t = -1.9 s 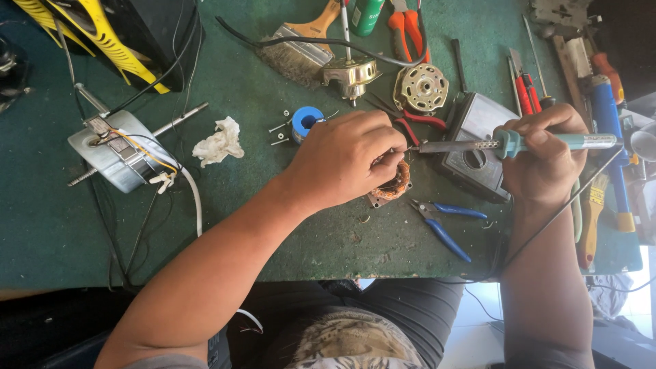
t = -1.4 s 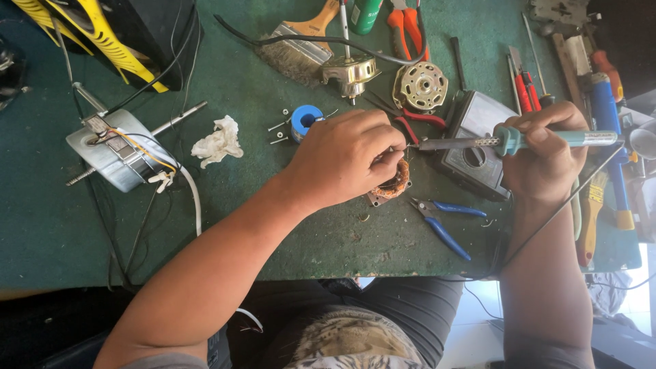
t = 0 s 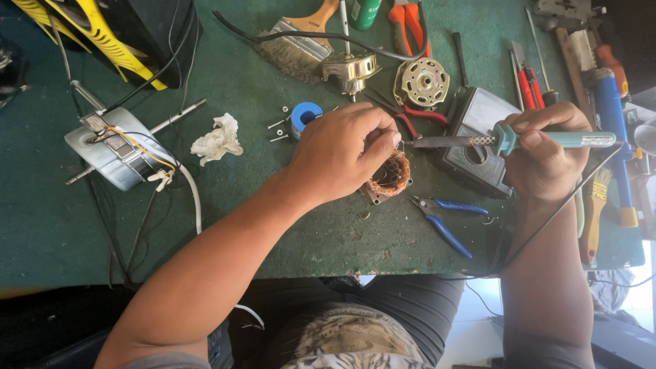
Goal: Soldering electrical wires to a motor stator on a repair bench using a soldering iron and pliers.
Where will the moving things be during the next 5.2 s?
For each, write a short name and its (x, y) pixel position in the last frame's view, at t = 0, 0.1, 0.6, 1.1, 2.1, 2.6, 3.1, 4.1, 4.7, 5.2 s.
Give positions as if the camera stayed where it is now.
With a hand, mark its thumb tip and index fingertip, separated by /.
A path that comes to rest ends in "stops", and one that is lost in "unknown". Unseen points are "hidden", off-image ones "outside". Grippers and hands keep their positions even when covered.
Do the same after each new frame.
light blue soldering iron: (505, 139) (505, 140) (511, 138) (515, 135) stops
small white component with wire leads: (401, 142) (401, 143) (401, 141) (393, 117) (378, 145) (379, 123) (382, 143) (392, 146) (395, 150) (402, 146)
left hand: (394, 136)/(391, 133) (394, 136)/(390, 137) (390, 143)/(391, 144) (382, 123)/(385, 125) (377, 154)/(377, 130) (362, 124)/(378, 121) (374, 149)/(387, 133) (385, 148)/(377, 144) (386, 148)/(385, 145) (398, 142)/(398, 148)
right hand: (526, 134)/(529, 130) (526, 134)/(529, 130) (534, 132)/(533, 129) (541, 128)/(538, 126) (545, 125)/(545, 121) (545, 126)/(544, 125) stops

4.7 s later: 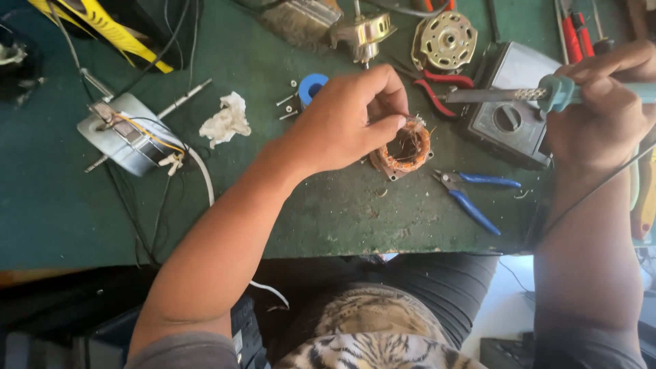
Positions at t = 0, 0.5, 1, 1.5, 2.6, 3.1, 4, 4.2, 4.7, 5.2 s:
light blue soldering iron: (557, 93) (557, 95) (556, 95) (555, 99) (548, 98) (551, 99) (552, 101) (553, 98) (554, 57) (494, 86)
small white component with wire leads: (409, 120) (417, 115) (414, 105) (407, 101) (395, 99) (398, 118) (396, 120) (398, 118) (411, 124) (416, 131)
left hand: (399, 119)/(397, 115) (411, 110)/(412, 118) (411, 106)/(414, 100) (408, 106)/(419, 94) (393, 108)/(401, 91) (392, 108)/(393, 107) (384, 136)/(399, 121) (388, 120)/(397, 118) (400, 126)/(413, 119) (406, 130)/(415, 125)
right hand: (590, 81)/(590, 84) (591, 81)/(592, 83) (592, 83)/(590, 80) (587, 87)/(585, 86) (580, 87)/(576, 84) (584, 87)/(583, 87) (584, 91)/(582, 85) (588, 86)/(583, 85) (554, 89)/(537, 85) (446, 127)/(481, 117)

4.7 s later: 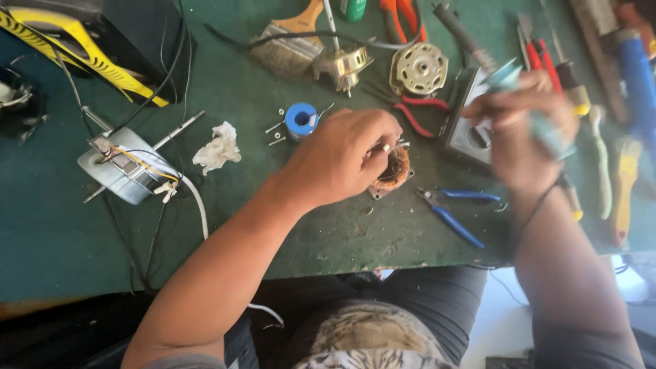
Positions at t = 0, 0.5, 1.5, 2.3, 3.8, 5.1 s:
light blue soldering iron: (507, 84) (457, 111) (462, 113) (459, 110) (464, 103) (454, 111)
small white component with wire leads: (386, 148) (392, 153) (402, 150) (405, 146) stops
left hand: (378, 149)/(388, 143) (383, 153)/(390, 148) (389, 151)/(404, 137) (402, 151)/(400, 146) (403, 144)/(414, 142) (410, 150)/(406, 147)
right hand: (510, 112)/(497, 108) (420, 148)/(448, 139) (427, 145)/(459, 140) (431, 143)/(454, 130) (425, 145)/(460, 125) (423, 149)/(453, 135)

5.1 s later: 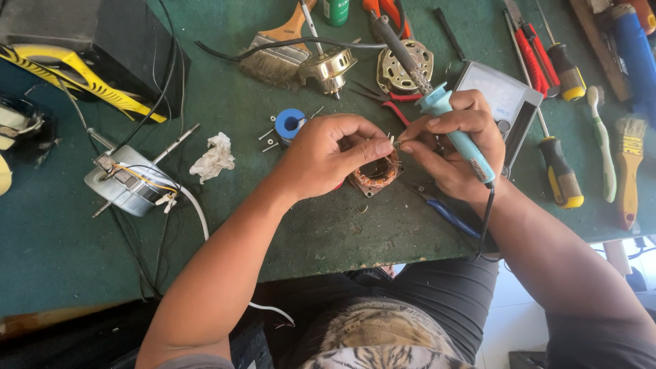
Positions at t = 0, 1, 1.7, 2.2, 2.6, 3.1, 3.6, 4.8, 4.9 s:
light blue soldering iron: (436, 103) (434, 103) (435, 102) (431, 100) (425, 99) (429, 90) (503, 94) (507, 119) (506, 119)
small white component with wire leads: (392, 139) (389, 152) (389, 149) (385, 151) (387, 151) (383, 144) (378, 137) stops
left hand: (392, 145)/(390, 142) (387, 168)/(393, 155) (383, 166)/(386, 146) (383, 159)/(385, 147) (382, 157)/(386, 147) (383, 149)/(383, 141) (382, 146)/(380, 144) (376, 142)/(377, 143) (376, 142)/(377, 143)
right hand: (410, 142)/(436, 127) (409, 144)/(437, 128) (408, 140)/(437, 124) (409, 140)/(436, 121) (409, 140)/(433, 117) (411, 134)/(435, 107) (525, 112)/(532, 92) (542, 110)/(529, 106) (540, 110)/(527, 107)

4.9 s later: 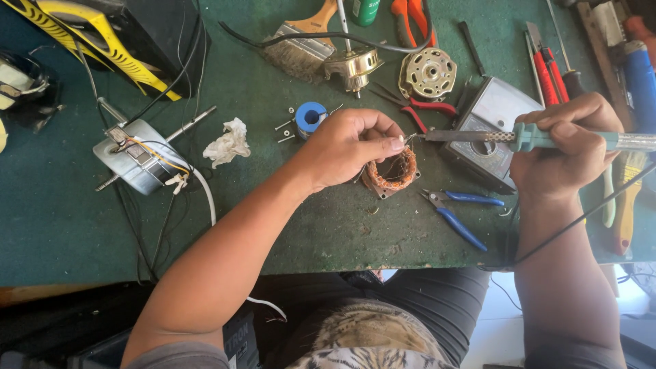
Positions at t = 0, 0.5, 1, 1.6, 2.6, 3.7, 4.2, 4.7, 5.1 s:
light blue soldering iron: (526, 137) (523, 138) (523, 140) (509, 129) (519, 142) (525, 151) stops
small white component with wire leads: (401, 138) (402, 140) (402, 136) (399, 135) (397, 138) (402, 148) (401, 146) (402, 147) (402, 152)
right hand: (561, 132)/(548, 127) (557, 136)/(549, 128) (558, 137)/(547, 130) (508, 127)/(502, 123) (554, 129)/(536, 142) (572, 146)/(551, 158) (562, 148)/(552, 145) stops

